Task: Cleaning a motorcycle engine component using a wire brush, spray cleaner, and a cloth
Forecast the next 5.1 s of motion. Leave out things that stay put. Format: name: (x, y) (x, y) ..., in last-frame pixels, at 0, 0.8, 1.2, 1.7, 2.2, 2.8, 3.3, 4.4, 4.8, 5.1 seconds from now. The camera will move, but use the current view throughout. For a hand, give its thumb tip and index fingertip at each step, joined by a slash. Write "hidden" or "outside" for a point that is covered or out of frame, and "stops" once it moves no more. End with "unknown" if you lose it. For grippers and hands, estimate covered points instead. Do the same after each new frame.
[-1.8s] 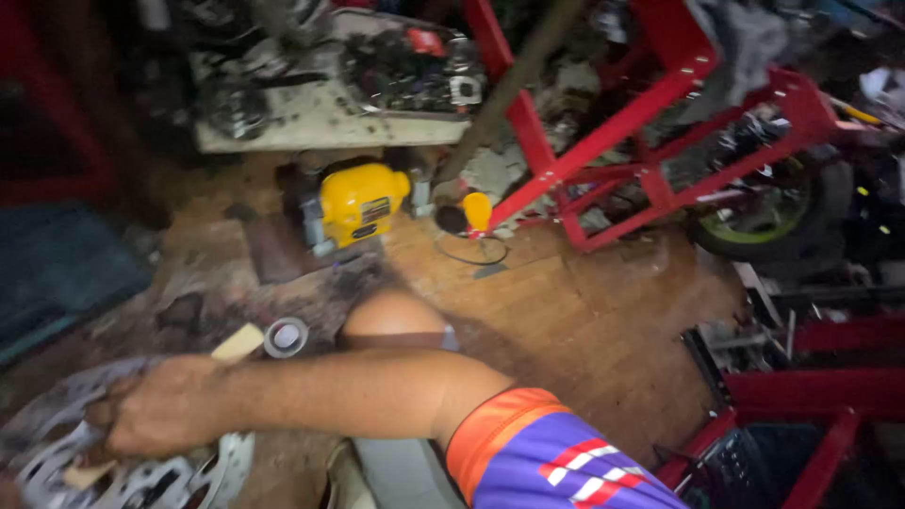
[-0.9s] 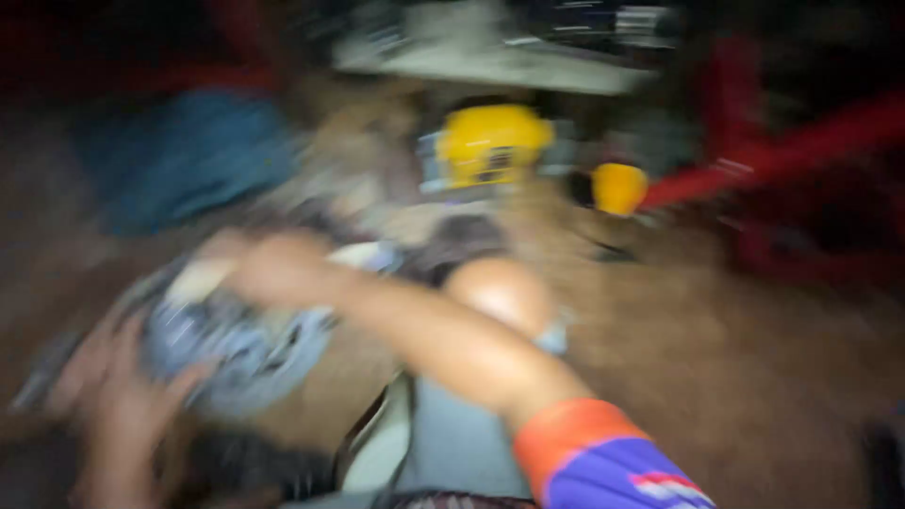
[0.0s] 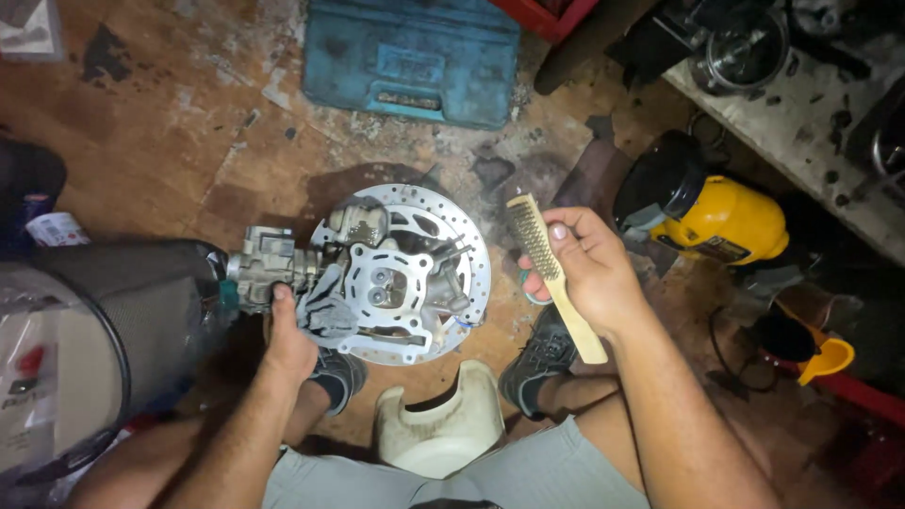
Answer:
wooden-handled wire brush: (553, 277) (573, 283) (492, 300) (471, 295) (482, 322) (495, 294) (503, 321) (506, 285) (500, 303) (506, 288)
metal cylinder head with throttle body: (371, 280) (429, 245) (414, 240) (418, 238) (424, 239) (430, 242) (434, 239) (435, 234) (437, 239) (441, 240)
gray cloth: (325, 304) (399, 251) (329, 243) (335, 246) (331, 244) (337, 243) (338, 238) stops
left hand: (285, 277)/(304, 266) (361, 216)/(276, 186) (423, 271)/(412, 227) (419, 265)/(409, 221) (421, 268)/(415, 221) (425, 268)/(421, 220) (427, 267)/(428, 219) stops
right hand: (558, 226)/(545, 217) (548, 262)/(554, 229) (485, 295)/(476, 267) (458, 290)/(453, 261) (464, 312)/(460, 286) (469, 286)/(466, 263) (479, 309)/(477, 282) (474, 281)/(485, 273) (474, 295)/(476, 276) (476, 281)/(483, 275)

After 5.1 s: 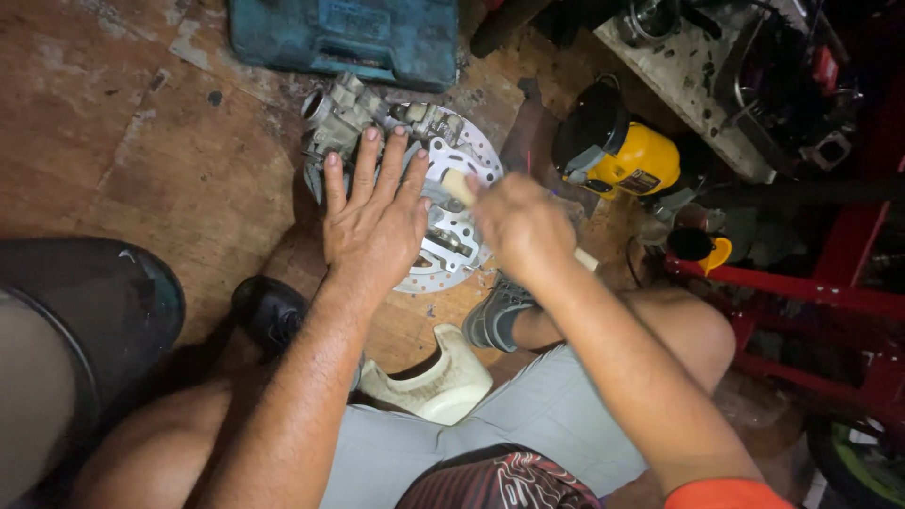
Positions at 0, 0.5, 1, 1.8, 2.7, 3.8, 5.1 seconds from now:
wooden-handled wire brush: (502, 213) (514, 221) (502, 220) (515, 212) (526, 253) (354, 218) (265, 141)
metal cylinder head with throttle body: (431, 175) (430, 173) (430, 176) (430, 173) (420, 202) stops
gray cloth: (315, 181) (315, 182) (315, 182) hidden (441, 295) (405, 323) (302, 301)
spray can with red straw: hidden hidden hidden hidden hidden (506, 223) (541, 350)
left hand: (424, 202)/(420, 152) (423, 201)/(419, 152) (424, 202)/(419, 153) (422, 200)/(417, 150) (452, 298)/(438, 280) (413, 259)/(401, 253) (312, 186)/(278, 199)
right hand: (474, 210)/(475, 206) (484, 216)/(485, 205) (476, 216)/(477, 204) (478, 206)/(481, 196) (514, 223)/(530, 188) (501, 244)/(519, 212) (518, 371)/(527, 332)

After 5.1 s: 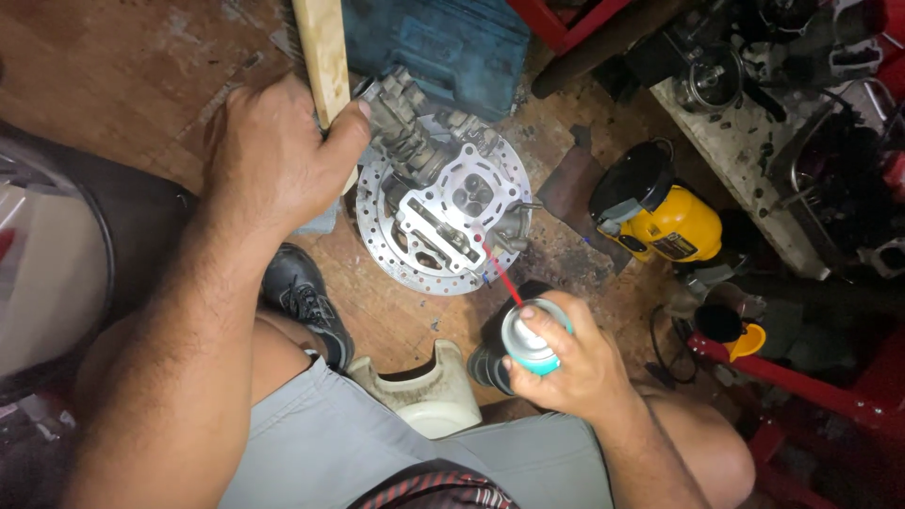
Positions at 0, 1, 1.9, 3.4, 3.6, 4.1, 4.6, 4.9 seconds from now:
wooden-handled wire brush: (325, 64) (335, 55) (342, 72) outside (140, 4) (187, 6) (200, 7) (202, 10)
gray cloth: (320, 219) (326, 219) (322, 223) (241, 150) (254, 169) (273, 168) (277, 177) (279, 175)
spray can with red straw: (536, 336) (551, 331) (531, 341) (541, 351) (533, 360) (552, 368) (554, 370) (562, 345)
left hand: (354, 111)/(323, 123) (362, 120)/(319, 133) (364, 129)/(322, 141) (205, 50)/(203, 63) (228, 60)/(214, 78) (266, 66)/(241, 92) (276, 75)/(248, 101) (275, 76)/(246, 99)
right hand: (509, 359)/(524, 310) (525, 356)/(545, 302) (509, 364)/(524, 312) (518, 373)/(529, 325) (520, 383)/(525, 333) (538, 388)/(542, 341) (537, 392)/(546, 340) (535, 366)/(558, 315)

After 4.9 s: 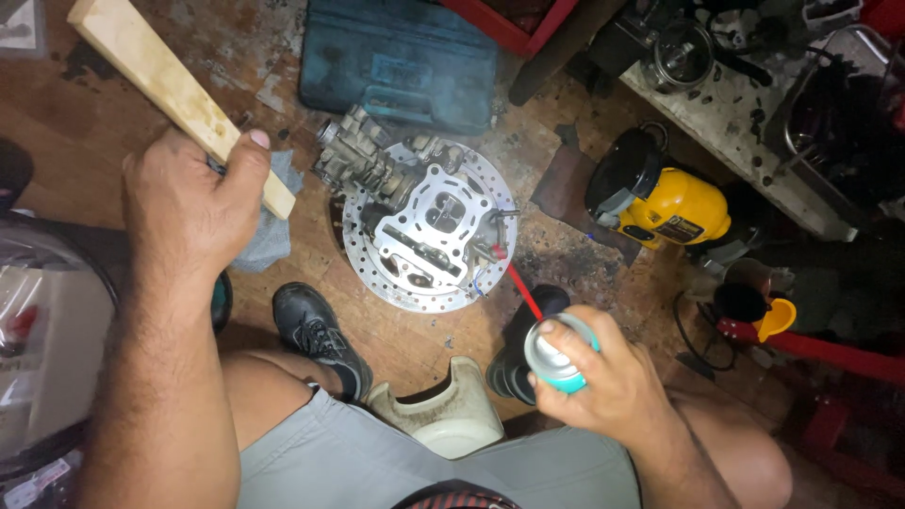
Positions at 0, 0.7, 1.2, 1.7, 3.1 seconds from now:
wooden-handled wire brush: (181, 99) (201, 107) (216, 110) (220, 105) (232, 105)
gray cloth: (269, 226) (276, 230) (276, 241) (275, 243) (282, 234)
spray can with red straw: (560, 352) (541, 343) (516, 378) (534, 382) (530, 348)
left hand: (252, 142)/(232, 165) (269, 147)/(245, 173) (271, 151)/(249, 166) (275, 147)/(255, 162) (286, 148)/(261, 167)
right hand: (540, 375)/(549, 323) (521, 369)/(530, 314) (506, 397)/(499, 355) (529, 408)/(512, 362) (520, 375)/(514, 319)

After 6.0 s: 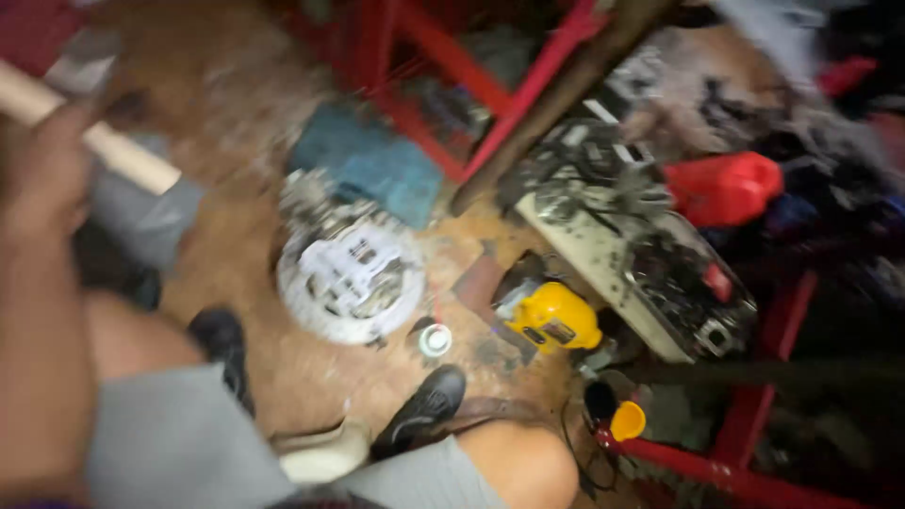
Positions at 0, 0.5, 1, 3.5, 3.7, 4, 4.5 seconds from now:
wooden-handled wire brush: (64, 120) (55, 205) (84, 213) (182, 265) (144, 290) (90, 327) (152, 321)
gray cloth: (144, 212) (123, 276) (132, 277) (165, 335) (145, 372) (117, 426) (170, 413)
green air blow gun with blue hose: hidden hidden hidden hidden outside (493, 505) (437, 488)
left hand: (78, 114)/(94, 115) (56, 189)/(64, 206) (84, 196)/(88, 214) (172, 306)/(165, 251) unknown

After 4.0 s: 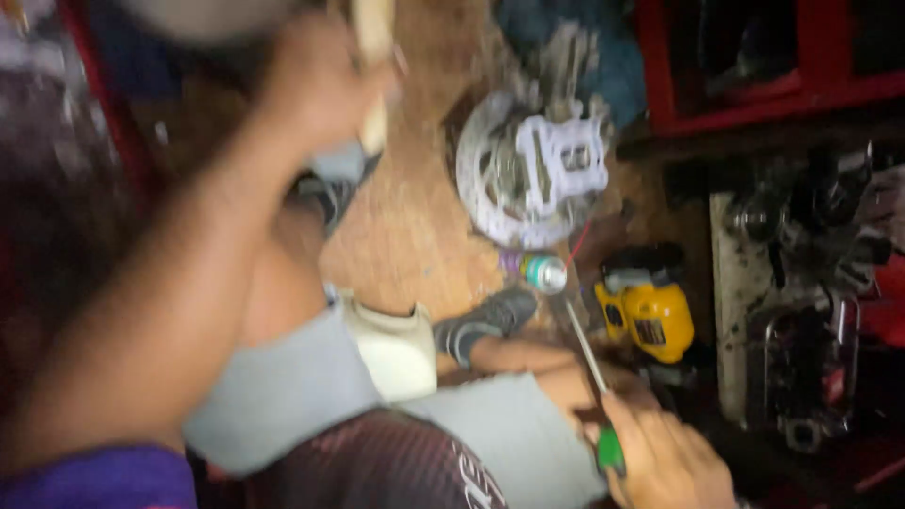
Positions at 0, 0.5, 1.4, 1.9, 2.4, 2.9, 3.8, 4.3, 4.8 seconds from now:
wooden-handled wire brush: (373, 42) (480, 83) (516, 73) (518, 68) (532, 66) (538, 58) (521, 41) (519, 47) (528, 59)
gray cloth: (339, 161) (424, 188) (447, 211) (453, 207) (461, 209) (465, 214) (455, 218) (454, 209) (461, 206)
green air blow gun with blue hose: (611, 450) (579, 407) (573, 368) (592, 320) (585, 315) (590, 317) (599, 304) (598, 330) (587, 339)
left hand: (397, 71)/(366, 78) (499, 71)/(469, 62) (539, 89)/(505, 118) (541, 86)/(507, 117) (554, 93)/(513, 120) (560, 98)/(514, 130) (558, 110)/(504, 129) stops
right hand: (601, 442)/(614, 401) (578, 402)/(585, 365) (579, 363)/(589, 334) (602, 323)/(606, 293) (597, 318)/(605, 296) (604, 315)/(610, 288) (607, 304)/(619, 297) (599, 328)/(615, 314) (592, 343)/(605, 316)

